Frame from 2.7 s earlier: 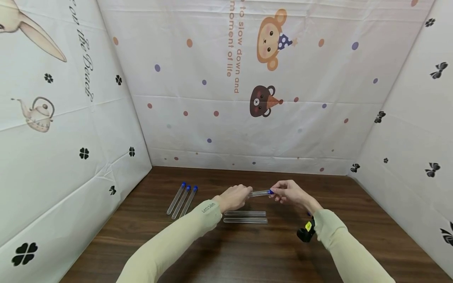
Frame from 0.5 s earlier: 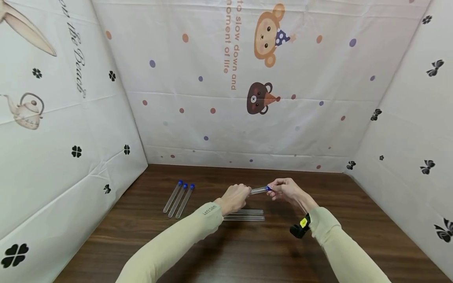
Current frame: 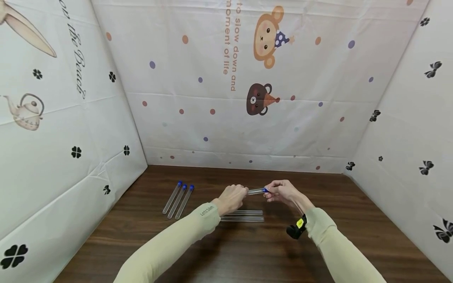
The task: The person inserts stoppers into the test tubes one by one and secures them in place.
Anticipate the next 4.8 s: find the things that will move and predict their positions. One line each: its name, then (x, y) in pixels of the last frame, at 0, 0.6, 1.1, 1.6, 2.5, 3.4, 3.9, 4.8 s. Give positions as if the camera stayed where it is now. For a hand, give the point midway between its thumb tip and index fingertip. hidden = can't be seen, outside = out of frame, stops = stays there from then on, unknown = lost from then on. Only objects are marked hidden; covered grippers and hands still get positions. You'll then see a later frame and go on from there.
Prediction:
clear test tube: (250, 192) (251, 190) (251, 188) (252, 188) (257, 190) (247, 186) (237, 183) (223, 180)
blue stopper: (265, 190) (267, 187) (268, 183) (268, 184) (270, 187) (260, 180) (249, 176) (232, 171)
left hand: (243, 199) (245, 195) (246, 194) (248, 196) (253, 200) (241, 193) (232, 192) (220, 189)
right hand: (268, 191) (269, 187) (269, 184) (272, 186) (276, 188) (294, 186) (301, 188) (306, 189)

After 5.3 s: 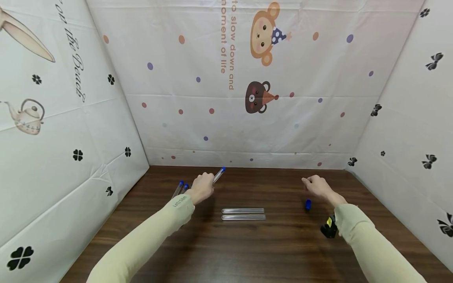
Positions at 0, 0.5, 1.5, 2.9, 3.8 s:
clear test tube: (215, 179) (206, 182) hidden hidden hidden
blue stopper: (223, 169) (212, 171) (201, 177) hidden hidden
left hand: (212, 188) (205, 189) (198, 192) (198, 202) (198, 202)

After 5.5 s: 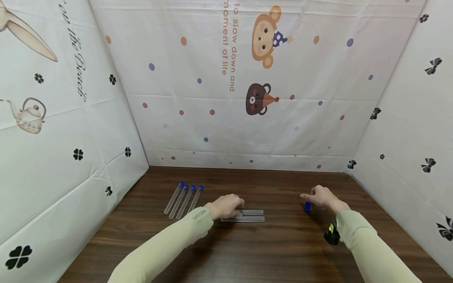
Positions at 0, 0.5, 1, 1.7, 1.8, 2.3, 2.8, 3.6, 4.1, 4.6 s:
clear test tube: (243, 212) (244, 211) (242, 198) (240, 188) stops
blue stopper: (308, 204) (308, 204) (308, 204) (308, 204) (308, 204) hidden hidden (308, 203) (305, 198) (298, 194)
left hand: (243, 216) (242, 216) (238, 201) (235, 191) stops
right hand: (309, 202) (311, 201) (312, 199) (309, 201) (308, 203) (308, 206) (310, 205) (311, 203) (308, 199) (301, 193)

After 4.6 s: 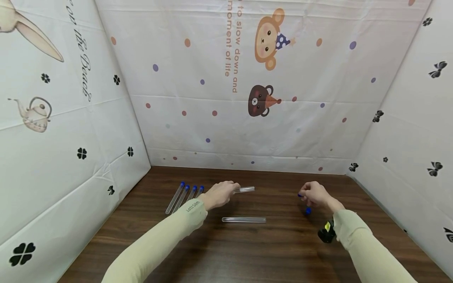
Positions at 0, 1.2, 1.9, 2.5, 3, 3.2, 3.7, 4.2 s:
blue stopper: (300, 196) (284, 186) (276, 186) (272, 186) (269, 187) (268, 187) (265, 187) (263, 188)
right hand: (303, 195) (287, 186) (281, 186) (277, 187) (273, 187) (271, 188) (270, 189) (267, 190)

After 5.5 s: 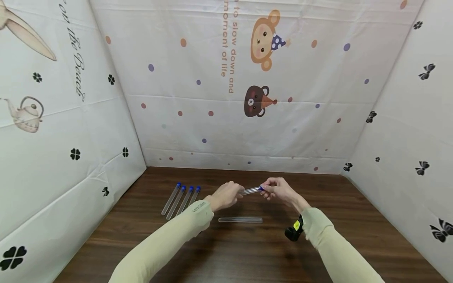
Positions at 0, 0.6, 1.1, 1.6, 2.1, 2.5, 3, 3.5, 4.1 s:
clear test tube: (246, 192) (246, 191) (246, 190) (249, 189) (251, 191) (251, 190) (251, 189) (239, 188) (213, 189)
blue stopper: (261, 188) (262, 187) (263, 187) (264, 185) (266, 186) (265, 186) (265, 185) (251, 180) (221, 175)
left hand: (241, 197) (242, 198) (242, 195) (244, 196) (246, 197) (246, 197) (246, 196) (236, 194) (215, 194)
right hand: (264, 189) (264, 188) (265, 187) (269, 187) (270, 186) (270, 186) (269, 185) (273, 183) (286, 189)

